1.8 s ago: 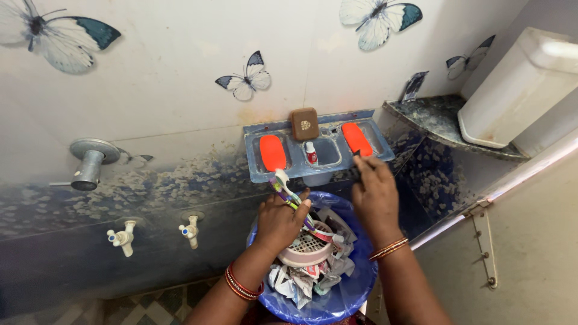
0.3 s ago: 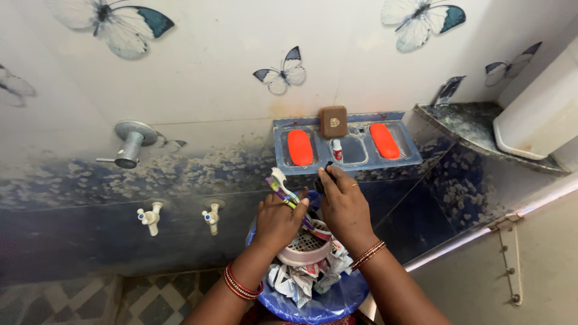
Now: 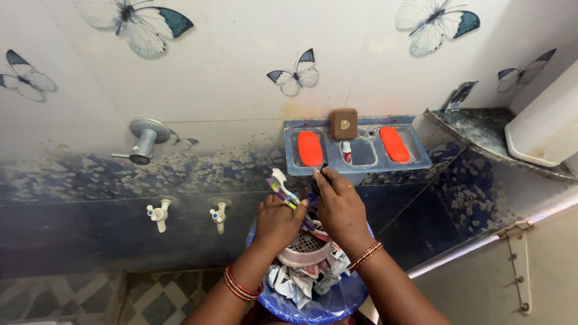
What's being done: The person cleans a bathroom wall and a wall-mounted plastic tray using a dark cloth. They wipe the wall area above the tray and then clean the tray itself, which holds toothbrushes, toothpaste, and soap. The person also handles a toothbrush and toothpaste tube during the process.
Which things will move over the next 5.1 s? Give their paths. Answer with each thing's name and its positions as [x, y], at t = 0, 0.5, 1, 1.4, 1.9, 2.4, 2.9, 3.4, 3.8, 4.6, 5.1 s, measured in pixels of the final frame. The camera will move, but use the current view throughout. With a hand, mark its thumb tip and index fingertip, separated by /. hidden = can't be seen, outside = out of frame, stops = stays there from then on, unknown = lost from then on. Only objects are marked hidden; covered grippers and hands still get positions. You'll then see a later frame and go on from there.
dark cloth: [319, 179] [301, 177] [329, 184] [372, 182] [327, 181] [329, 181] [364, 180] [403, 181] [406, 177] [368, 182] [348, 184]
green and white toothbrush: [288, 190] [286, 189] [289, 190] [292, 189] [295, 189] [297, 188] [299, 187] [300, 187] [302, 187] [300, 188] [292, 187]
purple and lime toothbrush: [289, 201] [284, 198] [290, 202] [293, 201] [295, 201] [297, 200] [300, 199] [300, 198] [302, 198] [300, 199] [293, 199]
left hand: [305, 205]/[306, 193] [301, 207]/[296, 211] [306, 204]/[307, 193] [309, 205]/[308, 193] [311, 206]/[310, 196] [313, 204]/[313, 193] [316, 202]/[315, 190] [316, 202]/[315, 190] [319, 202]/[318, 191] [316, 203]/[316, 191] [309, 202]/[308, 191]
right hand: [324, 198]/[318, 173] [307, 202]/[298, 176] [335, 200]/[328, 176] [375, 197]/[374, 172] [332, 201]/[327, 174] [335, 199]/[329, 175] [365, 197]/[364, 174] [404, 192]/[410, 167] [401, 191]/[410, 168] [369, 199]/[370, 173] [349, 198]/[348, 175]

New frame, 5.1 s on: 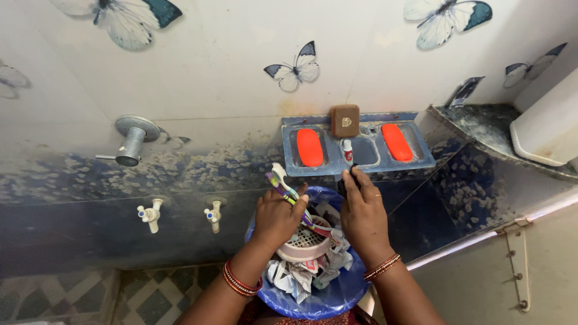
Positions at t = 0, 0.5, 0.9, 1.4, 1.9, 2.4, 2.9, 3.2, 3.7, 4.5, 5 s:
dark cloth: [345, 181] [307, 182] [285, 177] [279, 159] [291, 153] [290, 170] [299, 183] [319, 184] [356, 181] [393, 175] [348, 177]
blue-lined waste bin with trash: [311, 254] [300, 253] [290, 252] [282, 251] [280, 251] [282, 250] [289, 251] [300, 252] [317, 255] stops
green and white toothbrush: [288, 184] [276, 185] [266, 184] [258, 183] [257, 183] [262, 181] [271, 181] [280, 181] [293, 184] stops
purple and lime toothbrush: [289, 197] [277, 197] [267, 196] [259, 195] [258, 194] [263, 193] [271, 193] [280, 194] [294, 197] stops
left hand: [305, 200]/[304, 188] [292, 200]/[294, 189] [282, 197]/[284, 187] [276, 199]/[276, 186] [273, 198]/[275, 186] [278, 196]/[280, 186] [287, 197]/[289, 185] [297, 198]/[292, 193] [310, 200]/[309, 188] stops
right hand: [347, 196]/[346, 172] [313, 200]/[307, 175] [290, 198]/[287, 168] [290, 165]/[282, 149] [287, 137]/[290, 131] [290, 176]/[291, 165] [305, 192]/[300, 177] [322, 194]/[319, 179] [357, 191]/[357, 177] [393, 180]/[397, 165] [348, 190]/[348, 174]

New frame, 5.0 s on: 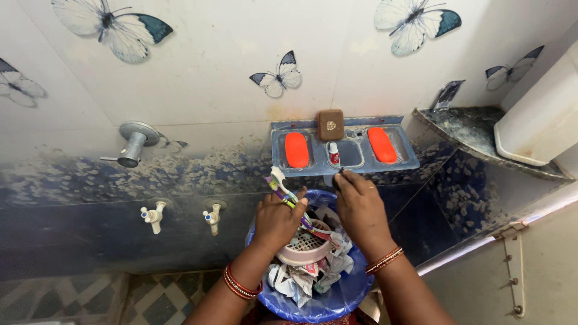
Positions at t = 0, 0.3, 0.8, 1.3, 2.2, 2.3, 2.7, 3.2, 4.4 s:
dark cloth: [338, 179] [316, 176] [303, 175] [351, 175] [412, 154] [407, 147] [401, 127] [391, 127] [411, 166]
green and white toothbrush: [287, 188] [285, 188] [284, 188] [288, 187] [291, 186] [292, 187] [291, 188] [296, 188] [299, 188]
purple and lime toothbrush: [288, 200] [285, 200] [284, 198] [289, 199] [292, 199] [293, 199] [293, 200] [298, 201] [300, 200]
left hand: [304, 203]/[304, 191] [301, 203]/[301, 193] [301, 203]/[300, 193] [305, 202]/[304, 190] [308, 202]/[307, 191] [309, 202]/[307, 190] [308, 203]/[307, 191] [314, 204]/[312, 192] [316, 203]/[314, 191]
right hand: [339, 191]/[338, 175] [320, 188]/[316, 172] [305, 196]/[301, 172] [351, 185]/[351, 166] [412, 156]/[412, 146] [410, 150]/[408, 141] [404, 125]/[406, 121] [391, 128]/[395, 123] [409, 171]/[410, 159]

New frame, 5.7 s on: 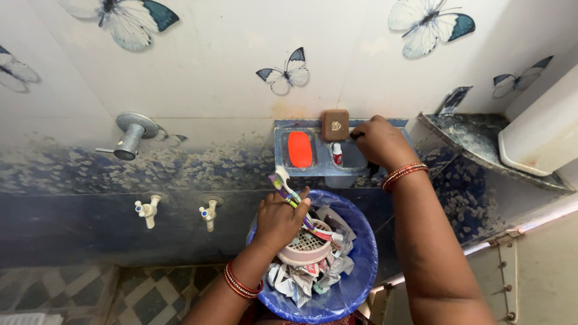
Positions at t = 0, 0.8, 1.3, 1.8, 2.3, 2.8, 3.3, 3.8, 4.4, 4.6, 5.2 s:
dark cloth: [359, 141] [375, 167] [362, 182] [329, 177] [314, 147] [318, 170] [329, 190] [373, 178] [361, 182] [352, 179] [374, 178]
right hand: [361, 137]/[354, 133] [376, 166]/[372, 162] [363, 180]/[359, 172] [331, 182]/[329, 174] [318, 147]/[316, 145] [321, 171]/[315, 166] [336, 193]/[328, 182] [374, 179]/[371, 166] [366, 186]/[357, 172] [353, 186]/[343, 171] [379, 186]/[370, 170]

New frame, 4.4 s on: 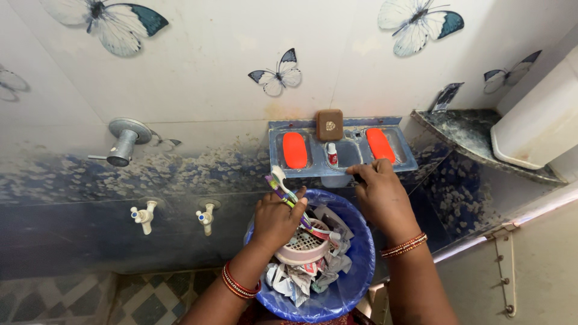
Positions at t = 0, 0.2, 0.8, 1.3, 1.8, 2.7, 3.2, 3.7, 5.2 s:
dark cloth: [356, 180] [347, 177] [368, 176] [354, 183] [363, 180] [378, 176] [341, 202] hidden [373, 166]
green and white toothbrush: [287, 187] [287, 187] [288, 187] [290, 186] [290, 187] [294, 185] [293, 186] [293, 190] [372, 142]
purple and lime toothbrush: [287, 200] [288, 200] [288, 199] [290, 199] [290, 199] [294, 198] [292, 198] [291, 194] [297, 191]
left hand: [304, 203]/[302, 191] [305, 203]/[303, 190] [304, 203]/[303, 191] [307, 203]/[306, 190] [305, 203]/[305, 190] [310, 201]/[309, 189] [309, 202]/[307, 189] [301, 207]/[294, 200] [314, 205]/[309, 189]
right hand: [361, 184]/[352, 171] [348, 184]/[338, 170] [374, 184]/[364, 168] [352, 192]/[348, 171] [340, 198]/[330, 179] [376, 184]/[380, 167] [318, 202]/[333, 205] [298, 202]/[300, 194] [373, 141]/[377, 142]

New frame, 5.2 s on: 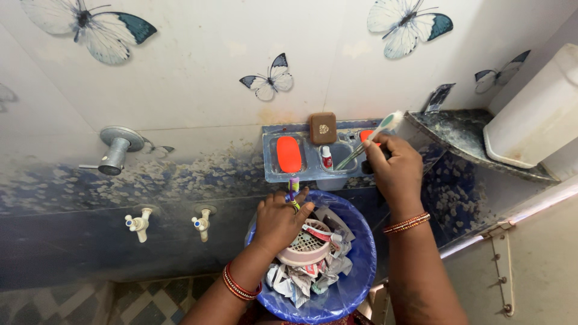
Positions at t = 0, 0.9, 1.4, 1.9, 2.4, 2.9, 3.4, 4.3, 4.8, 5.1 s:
dark cloth: [368, 167] [356, 170] [356, 170] [356, 173] hidden hidden hidden hidden hidden [379, 188]
green and white toothbrush: [366, 144] [351, 142] [337, 139] stops
purple and lime toothbrush: [294, 194] [293, 193] [293, 195] [291, 194] [290, 193] [290, 193] [290, 192] [302, 194] [350, 170] [380, 152]
left hand: [311, 207]/[306, 192] [310, 207]/[304, 191] [310, 207]/[305, 191] [309, 206]/[304, 191] [309, 205]/[306, 192] [304, 205]/[293, 208] [297, 210]/[293, 205] [302, 211]/[298, 200] [309, 222]/[304, 190] [307, 222]/[303, 189]
right hand: [367, 142]/[371, 144] [349, 149]/[355, 141] [350, 150]/[354, 144] [352, 154]/[355, 148] [322, 184]/[323, 179] [302, 199]/[305, 192] [294, 207]/[295, 200] [299, 205]/[303, 200] [348, 174]/[350, 173] [376, 156]/[378, 157]

